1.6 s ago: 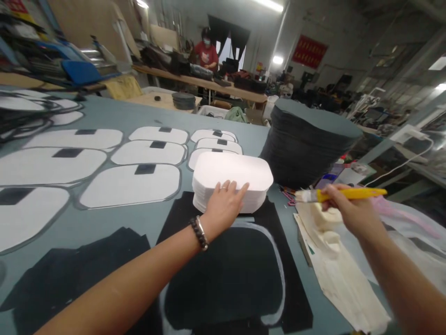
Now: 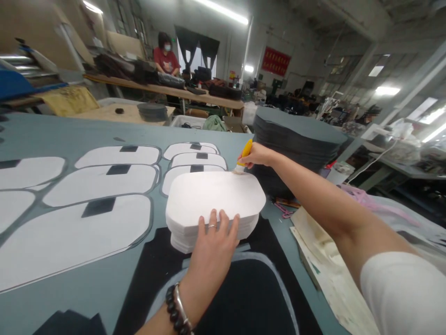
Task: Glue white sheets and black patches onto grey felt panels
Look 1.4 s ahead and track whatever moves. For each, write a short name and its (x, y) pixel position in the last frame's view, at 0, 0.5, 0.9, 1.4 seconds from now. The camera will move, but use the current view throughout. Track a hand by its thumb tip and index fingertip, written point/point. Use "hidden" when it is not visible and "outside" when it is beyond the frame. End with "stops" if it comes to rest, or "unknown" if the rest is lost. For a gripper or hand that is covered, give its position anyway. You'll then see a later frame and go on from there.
yellow-handled glue brush: (245, 155) (263, 170) (211, 198) (285, 188)
left hand: (231, 239)/(237, 217) (232, 236)/(237, 217) (226, 176)/(219, 196) (229, 210)/(224, 209)
right hand: (239, 164)/(239, 163) (258, 176)/(260, 182) (203, 207)/(204, 210) (283, 197)/(277, 193)

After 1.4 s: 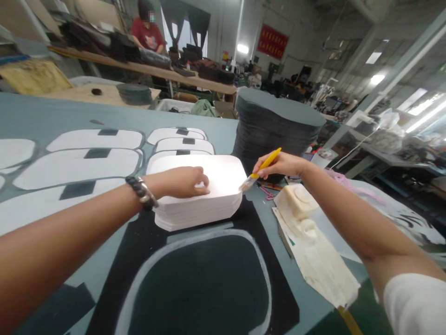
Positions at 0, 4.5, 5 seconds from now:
yellow-handled glue brush: (261, 168) (287, 265) (268, 257)
white rounded sheet: (197, 177) (200, 311) (219, 302)
left hand: (208, 190)/(205, 190) outside outside
right hand: (258, 177)/(254, 173) (267, 273)/(273, 266) (252, 275)/(260, 263)

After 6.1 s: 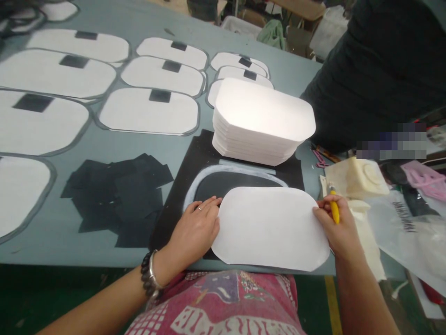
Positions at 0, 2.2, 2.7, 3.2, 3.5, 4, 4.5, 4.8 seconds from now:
yellow-handled glue brush: (334, 206) (298, 191) (298, 188) (299, 189) (301, 190) (299, 190) (295, 190) (300, 189)
white rounded sheet: (270, 228) (236, 212) (235, 209) (237, 208) (244, 209) (243, 211) stops
left hand: (216, 217)/(220, 214) (197, 201)/(188, 207) unknown
right hand: (313, 208)/(324, 201) (290, 200)/(288, 193) (294, 199)/(289, 190) (294, 198)/(291, 191) (292, 200)/(292, 191) stops

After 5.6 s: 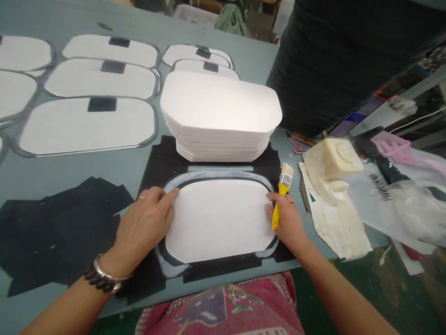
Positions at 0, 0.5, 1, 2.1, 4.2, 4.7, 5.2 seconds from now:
yellow-handled glue brush: (281, 196) (293, 199) (288, 208) (214, 177) (284, 187) (284, 187) (296, 196)
left hand: (172, 203)/(176, 191) (172, 213)/(169, 204) (180, 230)/(174, 219) (218, 224)/(226, 215) (172, 203)/(165, 210) unknown
right hand: (269, 207)/(268, 200) (280, 211)/(279, 206) (276, 221)/(277, 213) (213, 192)/(208, 190) (277, 196)/(272, 191) (276, 195)/(273, 192) (285, 205)/(284, 200)

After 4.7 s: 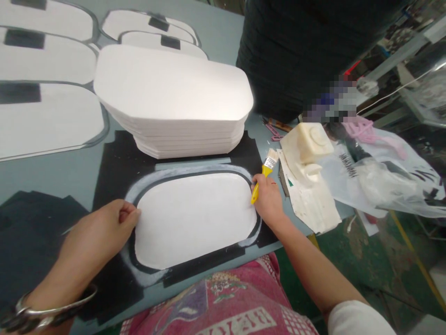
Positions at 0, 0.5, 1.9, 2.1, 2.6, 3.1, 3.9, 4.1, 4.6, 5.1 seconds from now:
yellow-handled glue brush: (263, 177) (274, 184) (219, 172) (235, 174) (243, 197) (234, 204) (211, 197) (233, 195) (226, 175) (240, 179)
small black patch: hidden hidden hidden hidden hidden hidden (175, 218) (197, 205) (205, 185) (206, 185)
right hand: (255, 185)/(252, 182) (264, 194)/(262, 189) (201, 166)/(215, 179) (220, 169)/(231, 179) (231, 192)/(231, 185) (220, 206)/(216, 196) (187, 219)/(195, 208) (211, 210)/(216, 203) (216, 185)/(215, 181) (226, 184)/(228, 183)

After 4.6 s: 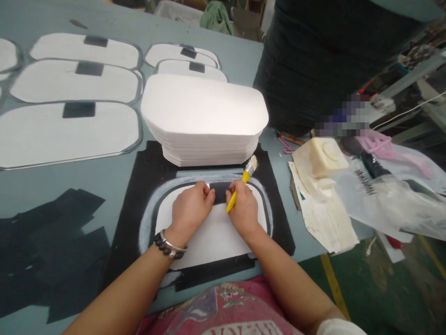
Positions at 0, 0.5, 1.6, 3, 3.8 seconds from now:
yellow-handled glue brush: (240, 184) (254, 189) (134, 277) (237, 171) (278, 180)
left hand: (211, 191)/(207, 198) (208, 188)/(197, 190) (222, 259)/(229, 245) (218, 248)/(226, 225) (216, 239)/(225, 222)
right hand: (230, 193)/(230, 190) (240, 193)/(241, 192) (134, 277)/(136, 280) (235, 169)/(233, 175) (269, 175)/(268, 181)

